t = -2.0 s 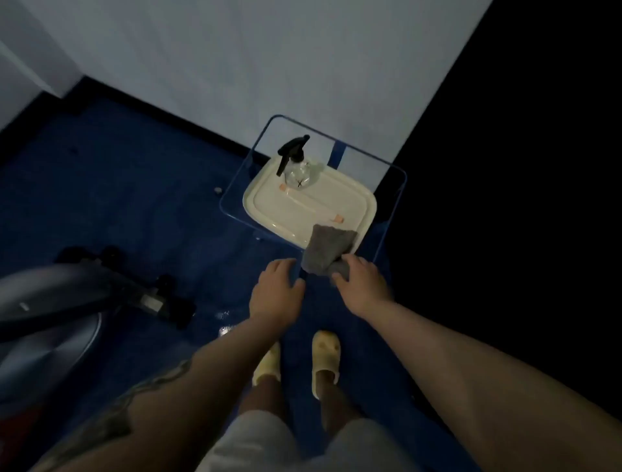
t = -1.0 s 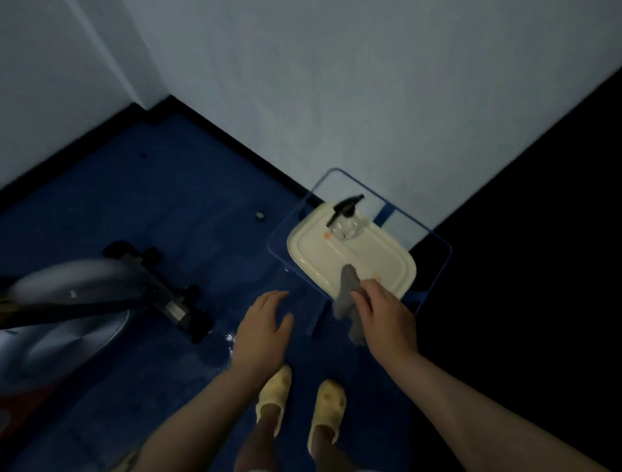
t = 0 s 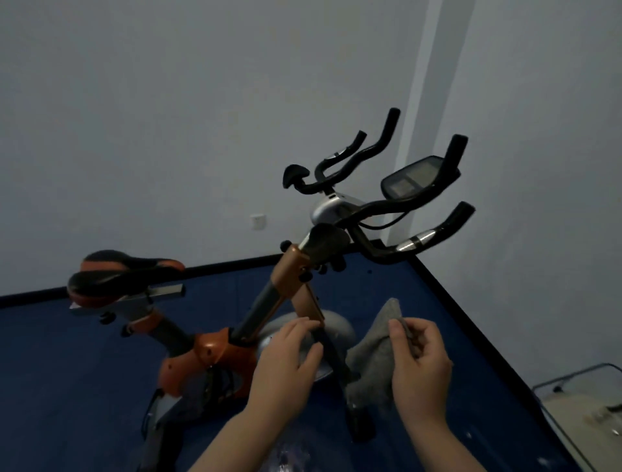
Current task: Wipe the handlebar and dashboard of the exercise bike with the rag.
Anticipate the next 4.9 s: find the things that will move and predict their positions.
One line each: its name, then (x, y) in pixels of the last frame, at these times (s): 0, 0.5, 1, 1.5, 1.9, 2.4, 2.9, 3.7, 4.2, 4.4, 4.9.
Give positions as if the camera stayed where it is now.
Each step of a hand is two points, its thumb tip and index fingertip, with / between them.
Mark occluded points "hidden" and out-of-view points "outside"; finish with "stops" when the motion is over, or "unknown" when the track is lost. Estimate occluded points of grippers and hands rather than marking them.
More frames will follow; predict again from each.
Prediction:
gray rag: (375, 356) (358, 272) (326, 233) (315, 240) (323, 225) (344, 226) (344, 234) (359, 232) (372, 249) (386, 247) (417, 237)
left hand: (321, 341)/(324, 319) (305, 278)/(310, 261) (296, 235)/(303, 226) (305, 227)/(314, 230) (316, 219)/(322, 224) (323, 216)/(333, 225) (327, 217)/(331, 223) (331, 211)/(337, 213) (341, 211)/(347, 214) (372, 217)/(379, 217) (376, 229)/(380, 230)
right hand: (393, 324)/(395, 329) (379, 241)/(378, 239) (319, 241)/(325, 232) (318, 247)/(321, 243) (325, 228)/(327, 227) (347, 223)/(351, 229) (336, 234)/(339, 237) (351, 235)/(361, 234) (384, 259)/(375, 239) (380, 249)/(385, 253) (415, 232)/(422, 235)

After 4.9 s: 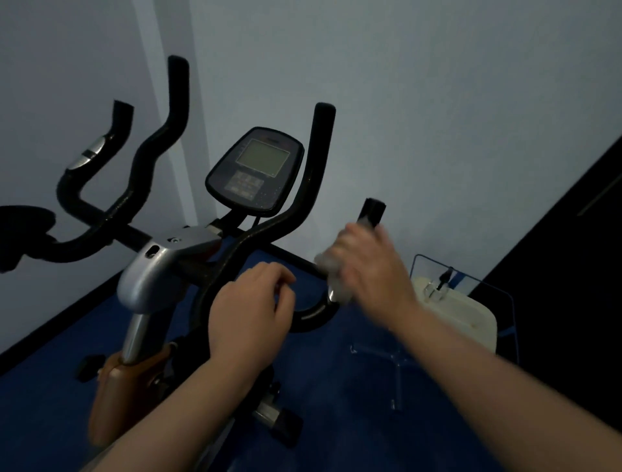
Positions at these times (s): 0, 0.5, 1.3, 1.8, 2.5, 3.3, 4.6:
gray rag: (335, 265) (357, 213) (313, 297) (247, 301) (220, 269) (189, 278) (261, 220)
left hand: (285, 287)/(292, 283) (281, 287)/(287, 283) (275, 279)/(280, 277) (194, 309)/(204, 295) (165, 312)/(172, 309) (179, 317)/(189, 301) (211, 262)/(223, 246)
right hand: (338, 264)/(332, 255) (352, 202)/(359, 203) (301, 326)/(294, 296) (248, 305)/(256, 293) (220, 280)/(206, 262) (204, 289)/(198, 287) (244, 225)/(247, 216)

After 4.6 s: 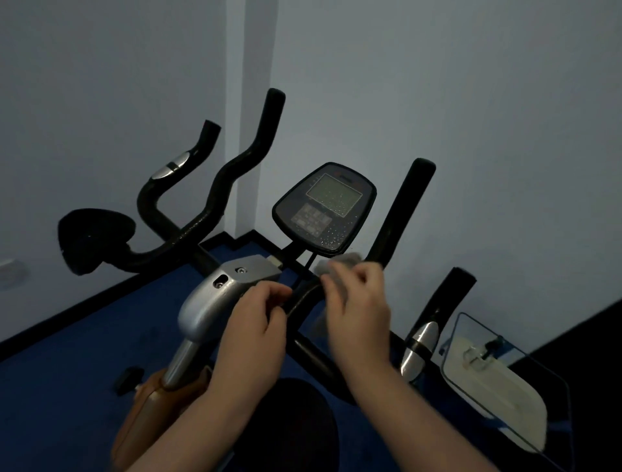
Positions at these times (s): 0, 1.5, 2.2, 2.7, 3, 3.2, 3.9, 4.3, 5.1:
gray rag: (338, 272) (278, 319) (380, 240) (428, 185) (410, 213) (423, 198) (361, 240) (333, 275) (280, 316)
left hand: (278, 305)/(294, 292) (248, 311)/(261, 305) (345, 266)/(351, 265) (350, 267)/(355, 265) (349, 266)/(353, 266) (350, 267)/(354, 267) (335, 269)/(341, 267) (285, 329)/(299, 308) (229, 345)/(240, 340)
right hand: (321, 275)/(323, 263) (266, 335)/(255, 322) (366, 247)/(369, 248) (436, 173)/(436, 158) (414, 211)/(404, 216) (437, 191)/(427, 194) (361, 233)/(356, 240) (330, 267)/(323, 257) (278, 307)/(263, 302)

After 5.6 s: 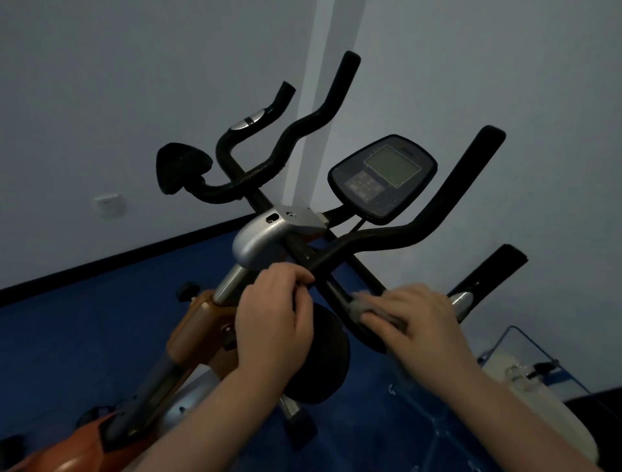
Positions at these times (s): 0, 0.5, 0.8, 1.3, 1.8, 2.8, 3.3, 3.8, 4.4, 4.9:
gray rag: (369, 311) (337, 275) (379, 327) (460, 272) (454, 259) (378, 328) (334, 280) (302, 246) (291, 236) (328, 226)
left hand: (303, 284)/(312, 278) (299, 284)/(309, 281) (362, 272)/(377, 269) (388, 288)/(388, 287) (387, 292)/(388, 288) (299, 279)/(303, 269) (295, 280)/(298, 271) (300, 286)/(295, 274) stops
right hand: (363, 313)/(355, 303) (336, 273)/(326, 269) (384, 335)/(377, 314) (466, 275)/(457, 269) (462, 246)/(463, 255) (390, 345)/(375, 318) (329, 280)/(326, 277) (290, 255)/(296, 243) (279, 238)/(285, 230) (318, 206)/(322, 202)

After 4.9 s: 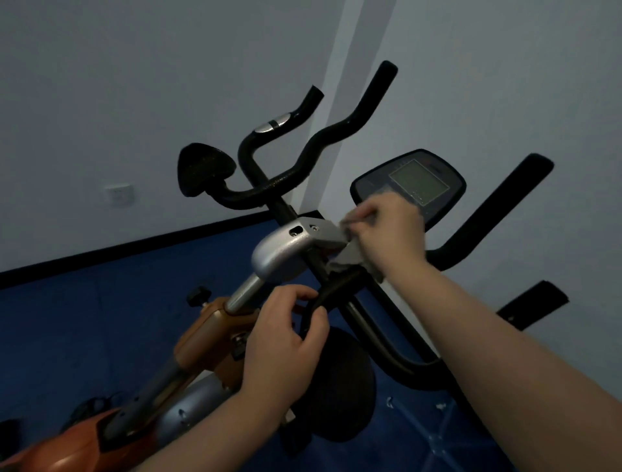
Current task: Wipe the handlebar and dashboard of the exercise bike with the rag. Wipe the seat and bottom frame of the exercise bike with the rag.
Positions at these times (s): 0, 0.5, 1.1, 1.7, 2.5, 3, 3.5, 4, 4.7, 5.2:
gray rag: (354, 243) (322, 220) (289, 223) (298, 211) (287, 207) (301, 206) (308, 250) (224, 374) outside hidden
left hand: (322, 311)/(321, 300) (252, 253)/(257, 235) (233, 247)/(252, 244) (280, 224)/(291, 223) (255, 212)/(258, 197) (270, 238)/(277, 229) (268, 243)/(276, 231) (210, 288)/(225, 274) outside unknown
right hand: (345, 222)/(349, 218) (330, 219)/(330, 228) (297, 236)/(289, 222) (303, 212)/(296, 212) (278, 215)/(270, 196) (298, 218)/(292, 206) (307, 257)/(299, 242) (262, 303)/(244, 294) outside unknown

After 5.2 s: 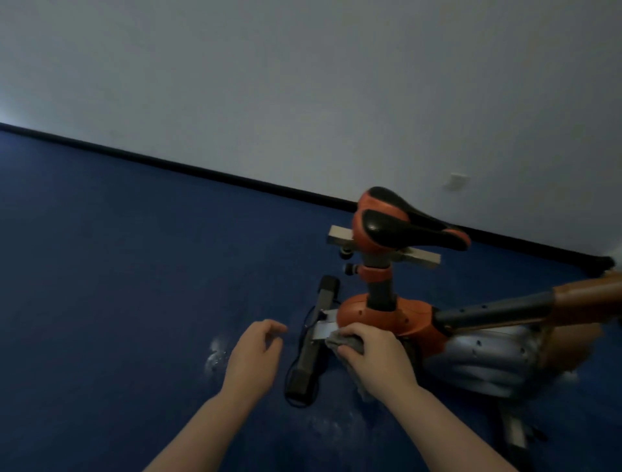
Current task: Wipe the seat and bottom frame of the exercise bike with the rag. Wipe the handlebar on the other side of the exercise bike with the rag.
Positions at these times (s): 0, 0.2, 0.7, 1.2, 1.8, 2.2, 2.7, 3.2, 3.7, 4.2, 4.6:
gray rag: (346, 346) (293, 335) (261, 272) (259, 198) (319, 159) (374, 153) (432, 140) (495, 141) outside outside outside
left hand: (277, 336)/(289, 329) (233, 332)/(242, 322) (227, 271)/(236, 264) (231, 191)/(238, 188) (302, 146)/(308, 145) (360, 138)/(367, 140) (421, 121)/(427, 117) (477, 131)/(481, 127) (621, 143)/outside outside outside
right hand: (337, 346)/(335, 333) (288, 335)/(286, 322) (255, 272)/(256, 264) (253, 199)/(253, 194) (316, 158)/(320, 155) (374, 151)/(378, 147) (434, 138)/(440, 136) (499, 138)/(511, 139) outside outside outside

